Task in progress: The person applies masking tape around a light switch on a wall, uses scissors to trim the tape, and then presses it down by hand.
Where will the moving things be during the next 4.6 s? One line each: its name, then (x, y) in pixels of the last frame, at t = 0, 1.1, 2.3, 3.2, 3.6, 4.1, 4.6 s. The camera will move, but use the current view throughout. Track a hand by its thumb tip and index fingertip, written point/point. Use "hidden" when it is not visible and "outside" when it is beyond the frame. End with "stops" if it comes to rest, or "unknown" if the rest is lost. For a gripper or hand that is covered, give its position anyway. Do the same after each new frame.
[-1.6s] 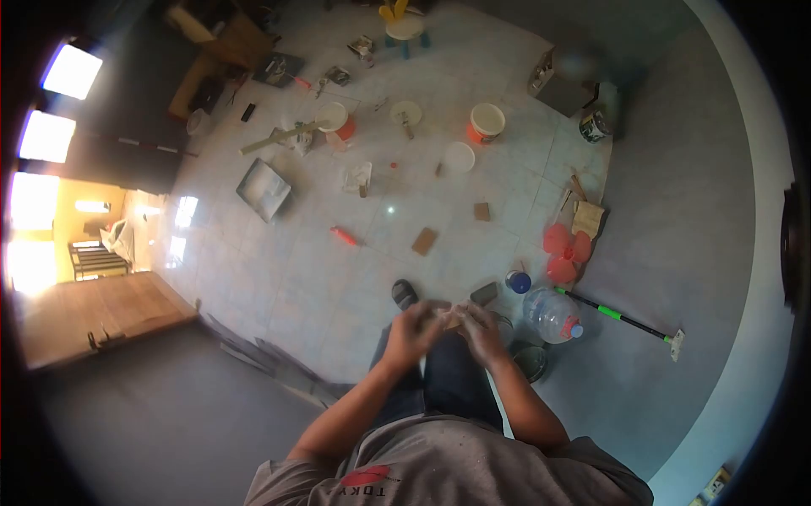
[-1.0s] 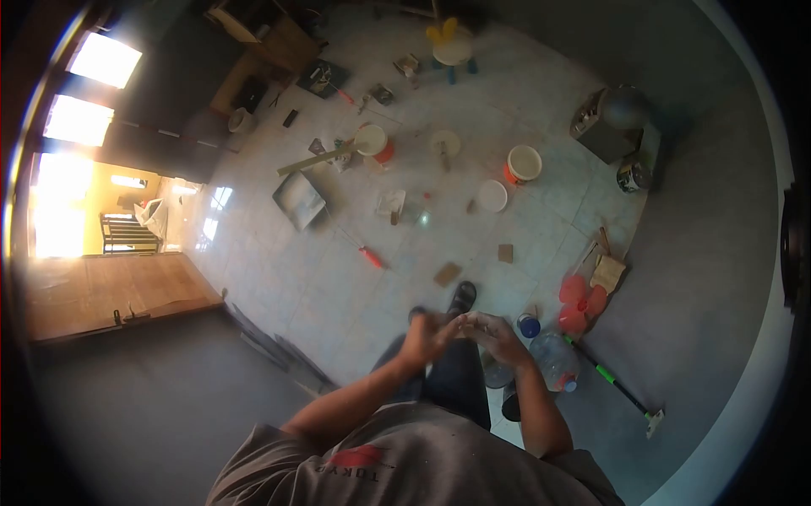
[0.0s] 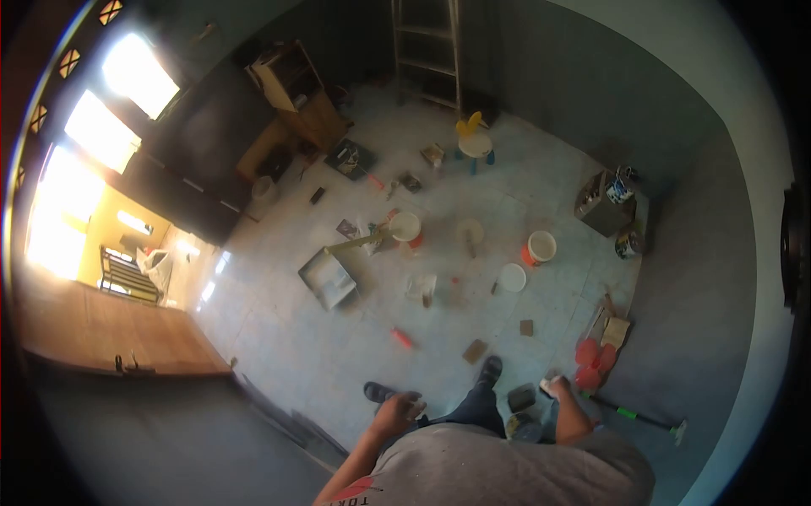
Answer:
roll of masking tape: (549, 388) (313, 290) (246, 61) (259, 57) stops
left hand: (422, 401)/(417, 393) (208, 323)/(209, 325) (187, 211)/(190, 210) (203, 171)/(204, 175) (203, 169)/(205, 173) (202, 166)/(203, 171) (206, 156)/(208, 160)
right hand: (540, 378)/(550, 381) (314, 287)/(325, 288) (245, 64)/(246, 63) (287, 47)/(289, 47) (289, 45)/(291, 46) (291, 47)/(294, 47) (286, 37)/(288, 34)

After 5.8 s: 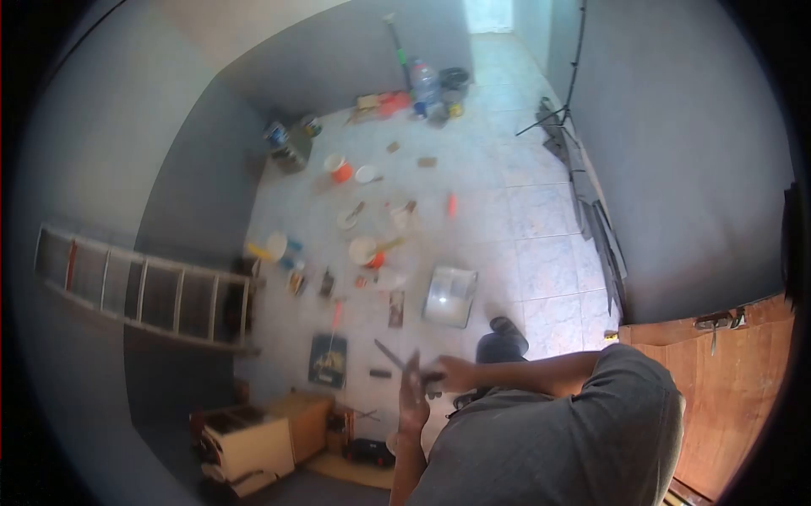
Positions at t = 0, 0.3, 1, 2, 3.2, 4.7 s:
metal scissors: (408, 368) (504, 246) (500, 63) (473, 19) (515, 2) outside
left hand: (416, 372)/(416, 353) (509, 257)/(508, 255) (504, 73)/(504, 74) (441, 41)/(442, 43) (494, 14)/(492, 18) outside
right hand: (426, 388)/(424, 383) (518, 257)/(516, 259) (515, 60)/(512, 68) (474, 19)/(472, 23) (517, 1)/(514, 5) outside

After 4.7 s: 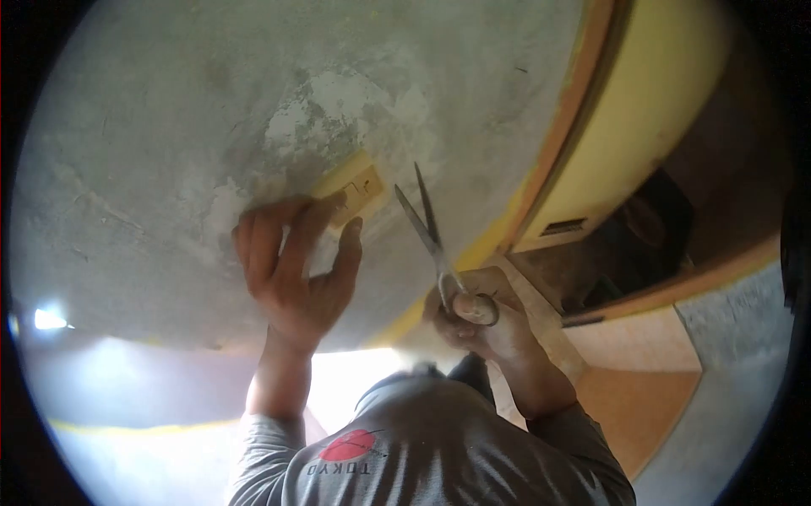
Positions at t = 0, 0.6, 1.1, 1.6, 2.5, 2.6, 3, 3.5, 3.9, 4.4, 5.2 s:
metal scissors: (440, 258) (429, 217) (429, 219) (425, 222) (422, 221) (420, 222) (443, 239) (450, 274) (430, 294) (393, 267) (387, 259)
left hand: (347, 227)/(338, 205) (354, 181)/(351, 163) (354, 178)/(352, 158) (353, 180)/(352, 162) (357, 177)/(359, 160) (357, 176)/(360, 160) (351, 178)/(354, 160) (360, 175)/(354, 155) (331, 227)/(305, 228) (322, 224)/(304, 219) (324, 229)/(304, 226)
right hand: (462, 290)/(436, 316) (453, 251)/(447, 280) (452, 253)/(441, 276) (451, 256)/(436, 277) (447, 259)/(442, 285) (446, 259)/(442, 285) (484, 274)/(476, 298) (485, 315)/(484, 322) (461, 348)/(464, 324) (405, 329)/(445, 307) (406, 319)/(416, 310)

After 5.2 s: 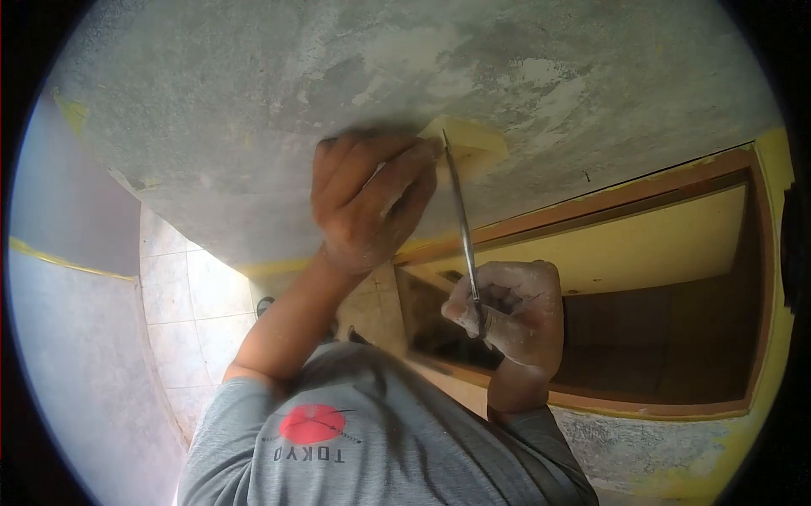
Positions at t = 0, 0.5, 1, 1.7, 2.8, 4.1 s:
metal scissors: (466, 243) (470, 241) (473, 240) (485, 237) (458, 283) (471, 238)
left hand: (417, 160)/(428, 145) (415, 161)/(426, 146) (414, 163)/(423, 146) (424, 163)/(427, 145) (420, 150)/(432, 129) (424, 158)/(429, 141)
right hand: (448, 309)/(458, 305) (453, 310)/(465, 306) (455, 311)/(469, 310) (468, 309)/(491, 316) (444, 334)/(459, 325) (456, 309)/(466, 305)

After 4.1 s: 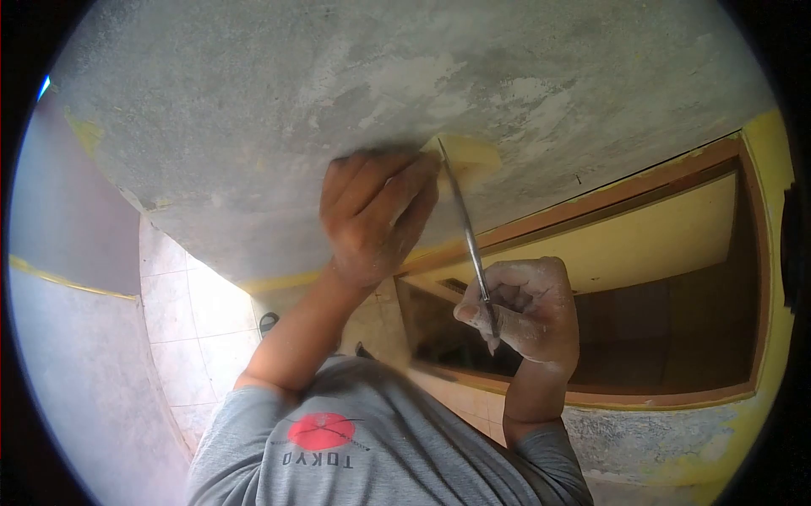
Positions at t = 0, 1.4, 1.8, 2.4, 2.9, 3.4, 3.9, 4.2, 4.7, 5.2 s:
metal scissors: (471, 245) (472, 307) (475, 272) (473, 262) (474, 257) (471, 255) (475, 256) (478, 252) (485, 289) (424, 290)
left hand: (425, 173)/(429, 159) (428, 189)/(423, 171) (450, 204)/(444, 193) (438, 197)/(440, 186) (440, 194)/(442, 184) (445, 191)/(445, 182) (448, 190)/(445, 182) (446, 190)/(445, 180) (444, 195)/(443, 185) (394, 188)/(389, 169)
right hand: (461, 311)/(470, 308) (475, 357)/(448, 327) (466, 311)/(482, 309) (465, 293)/(481, 301) (467, 292)/(485, 301) (467, 295)/(477, 298) (473, 297)/(477, 295) (479, 293)/(495, 305) (481, 328)/(489, 317) (441, 318)/(412, 334)

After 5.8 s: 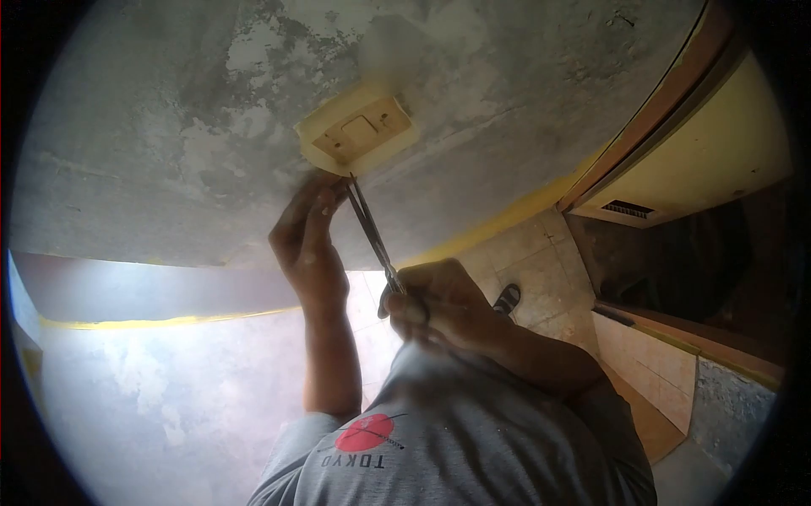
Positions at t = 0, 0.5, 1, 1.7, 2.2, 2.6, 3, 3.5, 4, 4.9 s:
metal scissors: (385, 262) (387, 253) (382, 254) (381, 258) (408, 285) (507, 228) (550, 212) (380, 297) (125, 281) (123, 267)
left hand: (320, 196)/(329, 168) (329, 202)/(327, 167) (334, 199)/(332, 170) (329, 194)/(337, 168) (330, 191)/(331, 163) (340, 181)/(332, 173) (391, 226)/(387, 208) (378, 288)/(400, 268) (218, 206)/(184, 236) (180, 227)/(162, 249)
right hand: (387, 296)/(388, 315) (388, 280)/(387, 307) (380, 287)/(386, 307) (373, 296)/(385, 309) (412, 331)/(414, 316) (495, 263)/(509, 255) (534, 239)/(542, 230) (432, 317)/(413, 276) (418, 172)/(450, 79) (387, 201)/(370, 105)

